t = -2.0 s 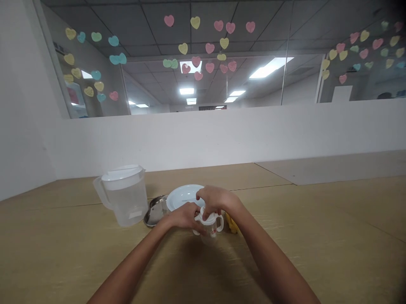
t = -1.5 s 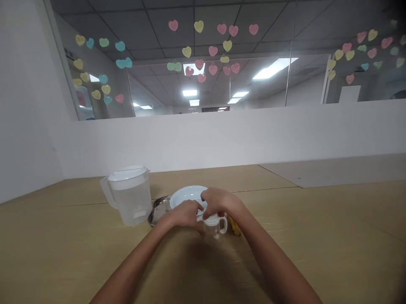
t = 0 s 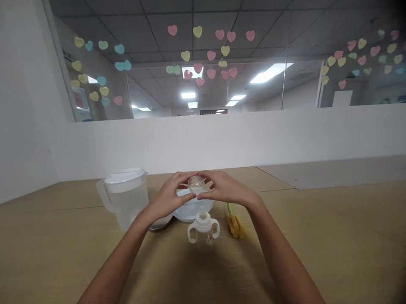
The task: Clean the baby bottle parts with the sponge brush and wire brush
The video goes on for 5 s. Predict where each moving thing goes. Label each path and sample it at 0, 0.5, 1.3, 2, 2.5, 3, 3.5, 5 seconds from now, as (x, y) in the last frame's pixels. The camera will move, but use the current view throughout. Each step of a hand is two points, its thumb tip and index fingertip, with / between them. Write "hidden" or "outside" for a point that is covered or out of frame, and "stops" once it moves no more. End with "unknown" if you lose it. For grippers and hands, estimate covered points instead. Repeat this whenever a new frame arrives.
clear dome bottle cap: (197, 184) (198, 188) (201, 197) (203, 202) (203, 206) (202, 211) stops
left hand: (196, 193)/(201, 173) (194, 210)/(197, 186) (193, 231)/(197, 211) (193, 240)/(194, 227) (195, 240)/(188, 229) (198, 239)/(190, 226) (201, 240)/(198, 227) (200, 241)/(200, 226)
right hand: (197, 199)/(191, 178) (200, 199)/(195, 184) (201, 203)/(198, 189) (202, 209)/(201, 195) (203, 214)/(201, 198) (201, 220)/(196, 204) (203, 221)/(198, 205) (208, 226)/(201, 207)

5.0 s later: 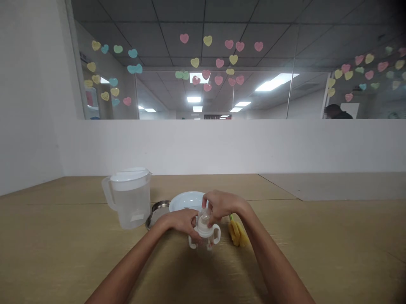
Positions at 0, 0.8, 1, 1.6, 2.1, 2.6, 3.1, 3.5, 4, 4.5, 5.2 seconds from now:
right hand: (210, 230)/(203, 210) (211, 230)/(202, 209) (212, 230)/(202, 209) (211, 218)/(206, 202) (210, 218)/(204, 207) (206, 222)/(202, 211) (205, 223)/(202, 210) (206, 222)/(202, 210) (203, 223)/(201, 204) (203, 228)/(202, 217) (204, 228)/(203, 218)

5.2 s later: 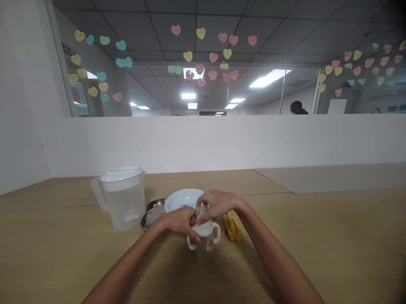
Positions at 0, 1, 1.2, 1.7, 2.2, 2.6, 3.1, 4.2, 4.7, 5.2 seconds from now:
clear dome bottle cap: (203, 215) (205, 210) (214, 192) (196, 204) hidden hidden hidden hidden hidden hidden
white screw collar ring: (204, 226) (203, 229) (202, 226) (202, 226) (202, 226) (202, 226) (201, 227) (203, 226) (203, 213) (202, 185)
clear silicone nipple: hidden (202, 221) (202, 219) (202, 217) (202, 218) (202, 219) hidden hidden (205, 205) (206, 178)
thin bottle straw: hidden hidden hidden hidden hidden hidden hidden hidden (200, 227) (197, 204)
left hand: (201, 245)/(191, 227) (196, 249)/(189, 227) (196, 250)/(190, 228) (197, 252)/(190, 229) (197, 251)/(190, 229) (197, 251)/(190, 230) (195, 251)/(193, 229) (198, 248)/(196, 233) (198, 249)/(202, 230) (199, 191)/(201, 192)
right hand: (200, 226)/(199, 216) (206, 225)/(198, 210) (213, 204)/(206, 191) (192, 208)/(191, 203) (194, 208)/(193, 208) (188, 213)/(199, 218) (196, 241)/(201, 227) (200, 221)/(207, 221) (210, 204)/(201, 207) (208, 180)/(204, 178)

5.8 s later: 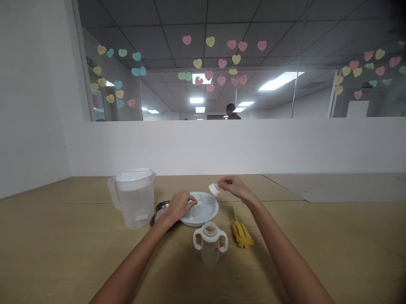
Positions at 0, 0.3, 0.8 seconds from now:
white screw collar ring: (214, 189) (208, 197) (203, 195)
clear silicone nipple: (218, 186) (212, 194) (207, 192)
left hand: (197, 201)/(197, 203) (199, 206)/(198, 208) (207, 202)/(204, 191)
right hand: (219, 185)/(217, 186) (212, 192)/(211, 192) (205, 191)/(205, 189)

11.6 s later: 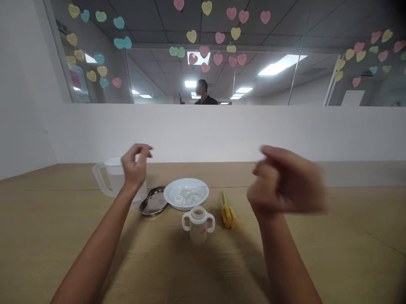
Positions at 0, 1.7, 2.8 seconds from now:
yellow sponge brush with green handle: (228, 215) hidden (220, 138)
left hand: (146, 150)/(151, 151) (195, 192)/(192, 193) (187, 170)/(189, 172)

